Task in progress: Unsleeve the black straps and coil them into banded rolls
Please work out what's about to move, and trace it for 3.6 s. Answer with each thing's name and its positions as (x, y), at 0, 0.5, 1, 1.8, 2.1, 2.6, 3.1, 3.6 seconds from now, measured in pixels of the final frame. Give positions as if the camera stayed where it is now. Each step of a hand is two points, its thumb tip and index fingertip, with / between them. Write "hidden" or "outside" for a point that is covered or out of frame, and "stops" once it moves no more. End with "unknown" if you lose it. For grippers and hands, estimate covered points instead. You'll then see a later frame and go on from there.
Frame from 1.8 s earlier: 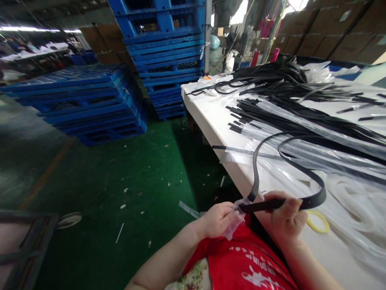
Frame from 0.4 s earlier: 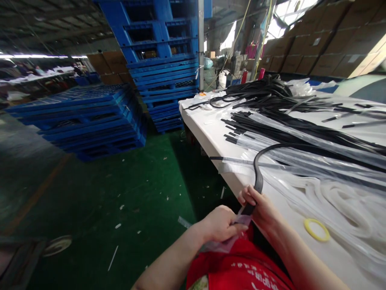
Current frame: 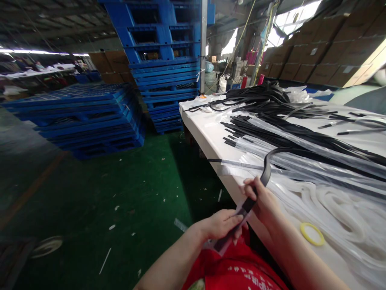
pair of black straps: (266, 172) (258, 180) (251, 198) (259, 199) (273, 175) outside (365, 179) (344, 209)
clear plastic sleeve: (218, 245) (226, 208) (232, 216) (250, 216) (228, 230) (277, 201) (322, 217) (314, 230)
left hand: (243, 215)/(243, 230) (234, 207)/(234, 217) (237, 216)/(234, 228) (256, 206)/(255, 221) (273, 184)/(271, 200) outside/(351, 148) unknown
right hand: (251, 182)/(242, 189) (240, 178)/(231, 185) (257, 177)/(251, 184) (266, 164)/(259, 171) (284, 140)/(269, 154) unknown

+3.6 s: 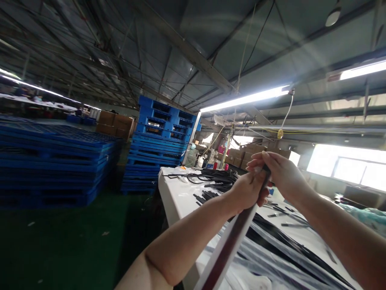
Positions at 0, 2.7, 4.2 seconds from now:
pair of black straps: (232, 240) (253, 250) (251, 252)
clear plastic sleeve: (224, 254) (251, 245) (247, 247)
left hand: (268, 170)/(267, 186) (201, 215)/(203, 214) (206, 220)/(203, 212)
right hand: (259, 152)/(253, 158) (267, 242)/(268, 243) (247, 220)/(251, 222)

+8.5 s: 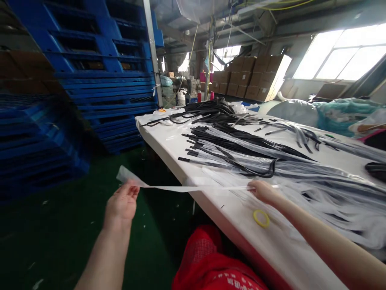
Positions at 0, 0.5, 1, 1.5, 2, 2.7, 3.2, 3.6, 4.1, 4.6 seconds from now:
clear plastic sleeve: (193, 188) (148, 225) outside (181, 267) (192, 247) (201, 210) (207, 205) (207, 202) (216, 180) (220, 171)

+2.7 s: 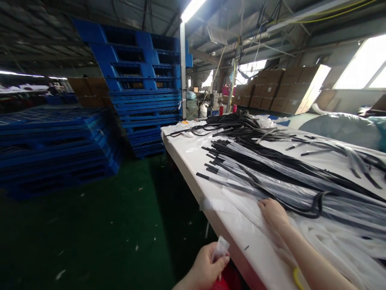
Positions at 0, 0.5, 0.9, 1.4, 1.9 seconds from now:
clear plastic sleeve: (221, 248) (229, 241) (228, 238) (240, 208) (244, 195)
left hand: (232, 255)/(226, 258) (239, 246)/(234, 253) (240, 240)/(234, 249) (248, 208)/(247, 210) (248, 192)/(250, 196)
right hand: (260, 203)/(259, 207) (265, 200)/(261, 198) (270, 206)/(266, 203) (265, 193)/(260, 191) (261, 192)/(259, 192)

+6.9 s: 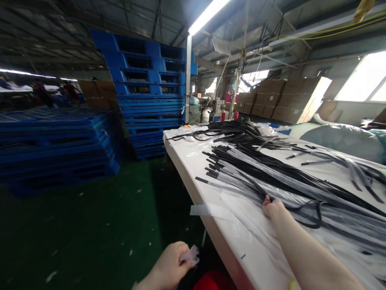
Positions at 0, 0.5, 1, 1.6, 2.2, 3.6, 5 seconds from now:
pair of black straps: (306, 208) (302, 198) (270, 219) (277, 252) (283, 244) (291, 225) (283, 223)
clear plastic sleeve: (189, 257) (186, 270) outside outside outside outside outside
left hand: (193, 264)/(187, 269) (196, 261)/(191, 270) outside/(221, 284) (211, 289)/(207, 285) outside outside outside/(232, 283)

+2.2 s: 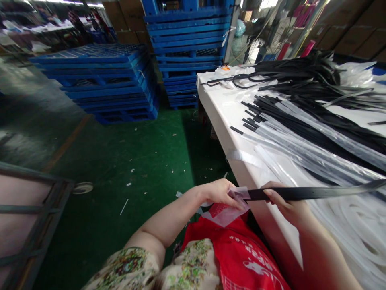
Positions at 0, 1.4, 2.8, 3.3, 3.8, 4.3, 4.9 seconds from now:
pair of black straps: (344, 192) (360, 181) (344, 178) (379, 191) (341, 185) (296, 179) (271, 193)
clear plastic sleeve: (224, 216) (221, 220) (228, 217) (259, 209) hidden hidden (244, 205)
left hand: (244, 213)/(239, 207) (257, 217)/(252, 210) (264, 211)/(255, 203) (273, 206)/(262, 219) unknown
right hand: (264, 189)/(263, 197) (278, 204)/(262, 206) (280, 189)/(274, 193) (312, 179)/(301, 185) (334, 168)/(319, 174) (301, 163)/(288, 168) (289, 169)/(284, 174)

